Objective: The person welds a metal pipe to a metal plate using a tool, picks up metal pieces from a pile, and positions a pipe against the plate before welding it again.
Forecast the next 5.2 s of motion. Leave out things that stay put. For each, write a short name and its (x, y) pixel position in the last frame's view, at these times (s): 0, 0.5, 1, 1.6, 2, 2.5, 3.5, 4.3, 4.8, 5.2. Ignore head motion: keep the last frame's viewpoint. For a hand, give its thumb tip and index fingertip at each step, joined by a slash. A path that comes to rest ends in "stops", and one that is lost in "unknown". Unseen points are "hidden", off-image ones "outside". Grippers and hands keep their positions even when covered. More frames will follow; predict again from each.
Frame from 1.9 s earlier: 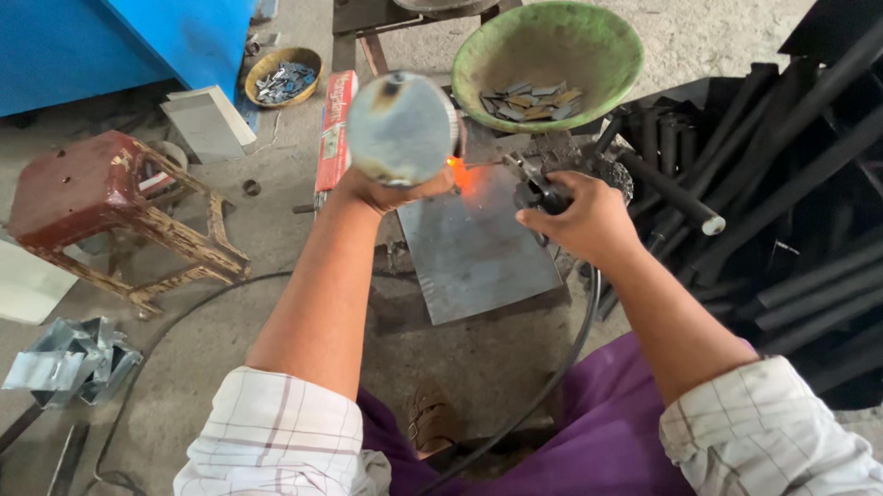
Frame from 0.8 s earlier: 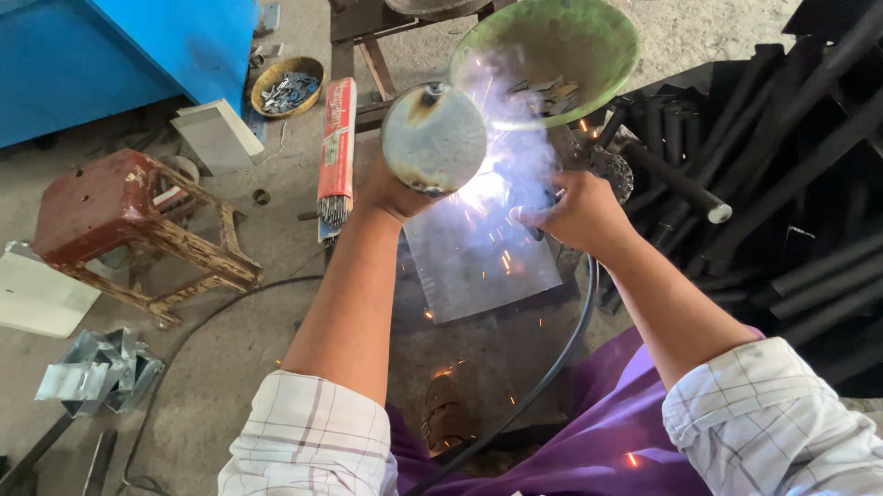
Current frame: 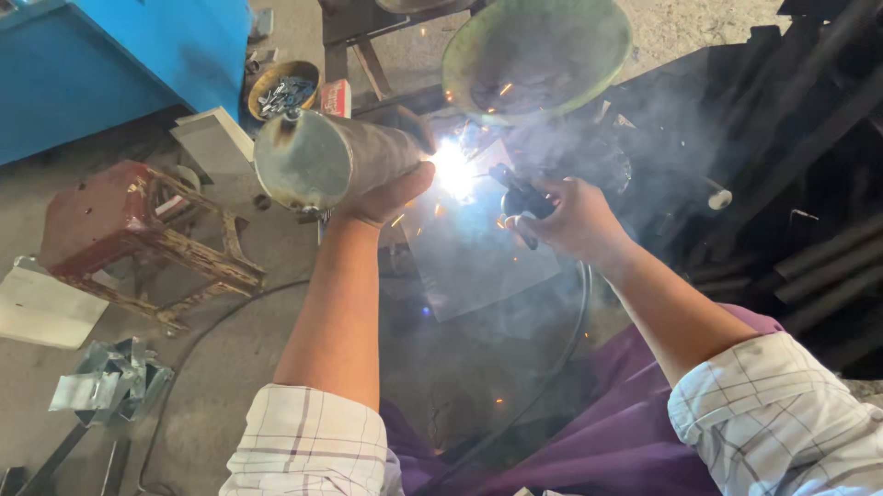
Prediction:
welding electrode holder: (524, 196) (526, 197) (530, 192) (531, 192) (528, 193) (568, 172) (473, 245) stops
metal pipe with plate blade: (379, 160) (377, 159) (374, 155) (380, 141) (400, 135) (472, 108) (523, 95) (522, 95) (520, 95) (515, 100)
small dark rag: (408, 124) (415, 127) (414, 120) (419, 113) (433, 113) (445, 99) (497, 76) stops
left hand: (364, 119)/(389, 126) (431, 170)/(429, 147) (421, 166)/(431, 135) (435, 163)/(433, 136) (443, 153)/(451, 116) (500, 140)/(489, 92) (530, 116)/(513, 100) (532, 118)/(518, 102) stops
right hand: (514, 222)/(508, 195) (517, 222)/(518, 202) (522, 219)/(525, 172) (525, 221)/(517, 199) (520, 223)/(517, 205) (569, 200)/(565, 152) (486, 267)/(471, 239) stops

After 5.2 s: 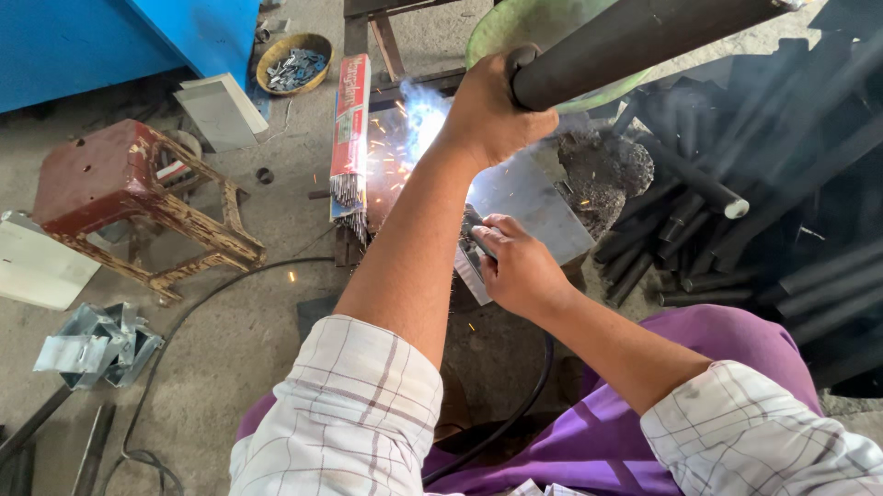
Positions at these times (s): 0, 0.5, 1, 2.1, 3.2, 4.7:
welding electrode holder: (477, 234) (482, 243) (485, 240) (485, 237) (607, 219) outside
metal pipe with plate blade: (538, 83) (540, 84) (543, 80) (546, 76) (552, 77) outside
small dark rag: (521, 62) (525, 60) (526, 57) (526, 54) (529, 57) (768, 190)
left hand: (551, 110)/(540, 89) (551, 110)/(536, 93) (554, 109)/(538, 89) (551, 103)/(532, 87) (558, 114)/(548, 80) (774, 225)/(776, 208)
right hand: (488, 259)/(477, 229) (483, 250)/(477, 228) (495, 253)/(479, 228) (495, 256)/(481, 231) (617, 246)/(630, 208) outside

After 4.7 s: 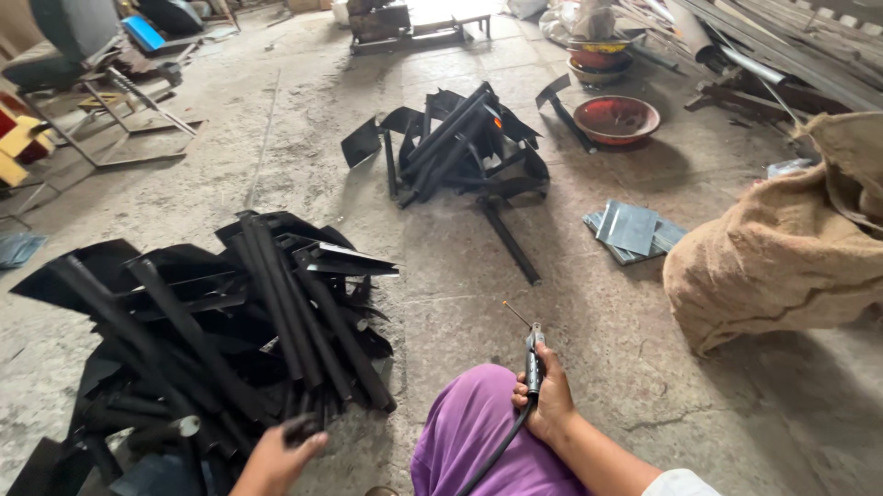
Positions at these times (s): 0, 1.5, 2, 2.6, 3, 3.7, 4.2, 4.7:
welding electrode holder: (534, 366) (423, 343) (467, 340) (477, 342) (447, 411) outside outside outside
metal pipe with plate blade: (335, 317) (335, 317) (332, 289) (220, 282) outside outside outside outside
small dark rag: (299, 430) hidden hidden hidden hidden outside outside outside
left hand: (326, 439)/(320, 423) (371, 362)/(357, 369) (372, 338)/(359, 338) (291, 353)/(283, 343) (171, 485)/(193, 480) outside outside outside
right hand: (543, 343)/(531, 364) (436, 330)/(421, 347) (481, 330)/(466, 336) (483, 330)/(473, 341) (444, 388)/(441, 395) outside outside outside

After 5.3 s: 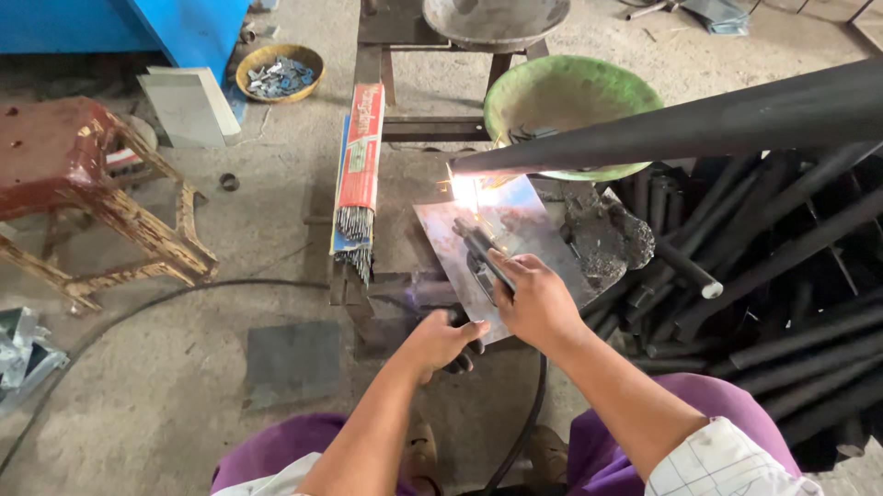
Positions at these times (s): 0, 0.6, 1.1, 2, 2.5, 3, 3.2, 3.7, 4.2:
welding electrode holder: (486, 258) (488, 255) (496, 253) (503, 257) (499, 257) (502, 261) (502, 268) (499, 263) (502, 260)
metal pipe with plate blade: (566, 152) (560, 151) (577, 148) (583, 155) stops
small dark rag: (461, 344) (471, 345) (477, 359) (468, 356) (471, 352) (463, 357) stops
left hand: (486, 323)/(480, 337) (501, 358)/(477, 363) (496, 388)/(473, 379) (485, 375)/(468, 356) (485, 378)/(477, 352) (475, 384)/(464, 360) stops
right hand: (499, 286)/(493, 253) (500, 281)/(495, 248) (507, 280)/(504, 248) (512, 281)/(512, 249) (512, 283)/(511, 252) stops

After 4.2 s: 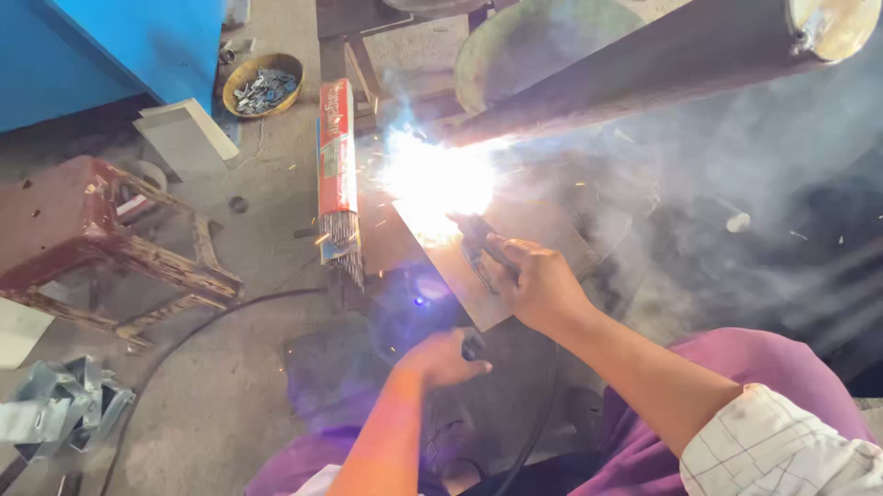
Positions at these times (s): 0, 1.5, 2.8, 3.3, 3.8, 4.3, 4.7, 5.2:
welding electrode holder: (486, 245) (561, 214) (529, 203) (527, 205) stops
metal pipe with plate blade: (559, 105) (531, 118) (502, 123) (488, 126) (493, 122) (502, 113) stops
small dark rag: (472, 346) (479, 345) (449, 343) (449, 344) (446, 344) (444, 342) (447, 342) (445, 362)
left hand: (486, 371)/(479, 345) (489, 327)/(488, 340) (473, 350)/(465, 352) (474, 358)/(462, 363) (474, 359)/(461, 363) (471, 358)/(451, 342) (476, 359)/(455, 364) (474, 380)/(447, 358)
right hand: (494, 265)/(491, 238) (564, 203)/(557, 189) (545, 205)/(531, 198) (543, 206)/(529, 199) (546, 207)/(530, 199) (544, 209)/(531, 202) (542, 211)/(528, 204) (541, 214)/(527, 209)

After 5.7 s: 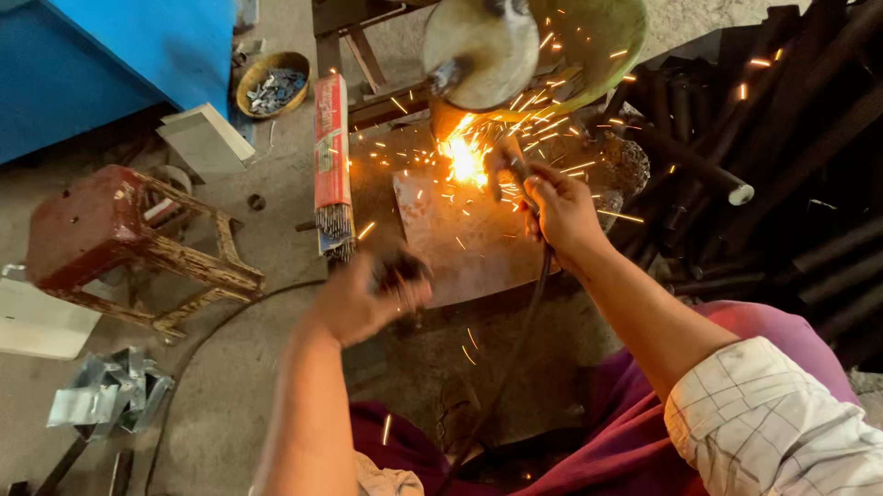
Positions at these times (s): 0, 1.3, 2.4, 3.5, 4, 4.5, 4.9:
welding electrode holder: (519, 172) (536, 217) (512, 221) stops
metal pipe with plate blade: (466, 103) (352, 231) (366, 247) stops
small dark rag: (400, 273) (171, 227) (190, 289) (203, 283) (209, 283) stops
left hand: (428, 295)/(419, 275) (199, 228)/(170, 221) (220, 284)/(201, 280) (228, 283)/(210, 281) (235, 283)/(218, 279) (239, 280)/(223, 273) (237, 280)/(223, 274)
right hand: (533, 178)/(523, 166) (561, 235)/(551, 206) (525, 238)/(525, 212) stops

